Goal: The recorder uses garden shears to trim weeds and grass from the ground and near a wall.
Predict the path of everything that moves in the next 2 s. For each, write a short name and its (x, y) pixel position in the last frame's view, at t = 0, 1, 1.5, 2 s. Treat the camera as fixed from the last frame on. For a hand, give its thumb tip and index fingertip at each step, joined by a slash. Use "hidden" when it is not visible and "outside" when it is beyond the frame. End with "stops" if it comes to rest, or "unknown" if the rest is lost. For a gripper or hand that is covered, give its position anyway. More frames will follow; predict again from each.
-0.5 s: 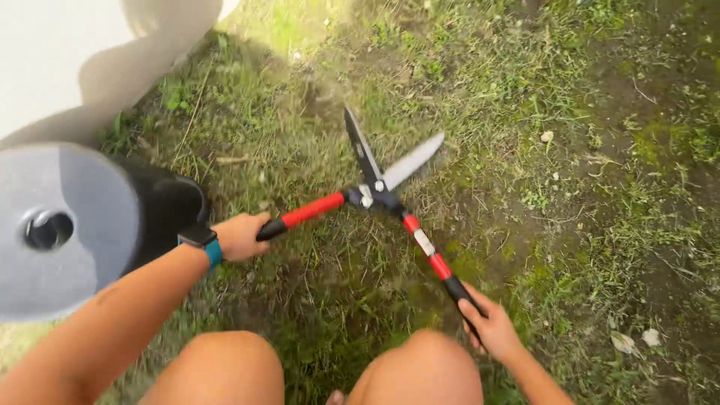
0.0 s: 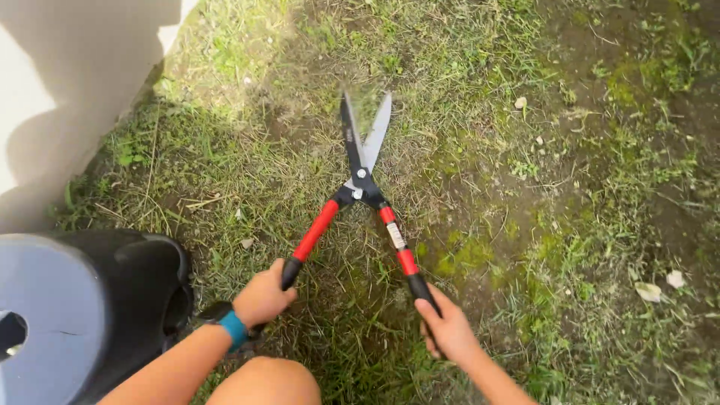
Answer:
red-handled garden shears: (360, 185) (344, 190) (357, 140) (374, 135)
left hand: (297, 295)/(287, 277) (284, 291)/(276, 274) (304, 231)/(292, 218) (320, 219)/(313, 205)
right hand: (417, 306)/(420, 285) (339, 311)/(346, 320) (359, 247)/(365, 259) (365, 230)/(370, 247)

